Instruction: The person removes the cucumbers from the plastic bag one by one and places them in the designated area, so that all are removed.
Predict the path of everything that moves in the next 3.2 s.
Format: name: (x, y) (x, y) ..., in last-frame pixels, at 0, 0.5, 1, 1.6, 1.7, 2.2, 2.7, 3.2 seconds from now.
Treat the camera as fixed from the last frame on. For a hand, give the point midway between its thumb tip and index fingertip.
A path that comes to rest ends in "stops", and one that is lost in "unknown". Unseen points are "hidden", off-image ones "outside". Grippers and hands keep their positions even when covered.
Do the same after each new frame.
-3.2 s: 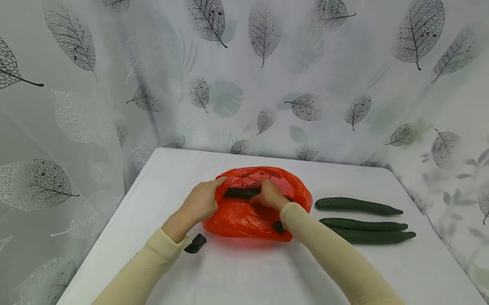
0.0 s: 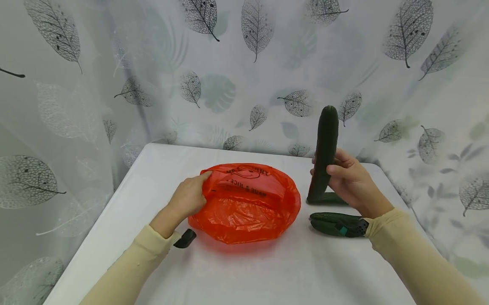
green cucumber: (325, 154) (328, 184) (335, 201) (348, 232) (348, 235) (348, 242) stops
right hand: (324, 158) (332, 187) (341, 205) (356, 235) (357, 237) (358, 244) (357, 247) (361, 245)

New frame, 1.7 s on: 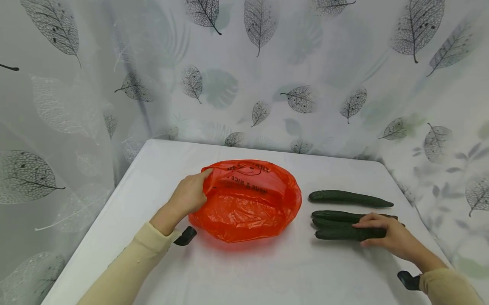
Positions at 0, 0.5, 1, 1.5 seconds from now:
right hand: (359, 236) (361, 244) (359, 246) (363, 244)

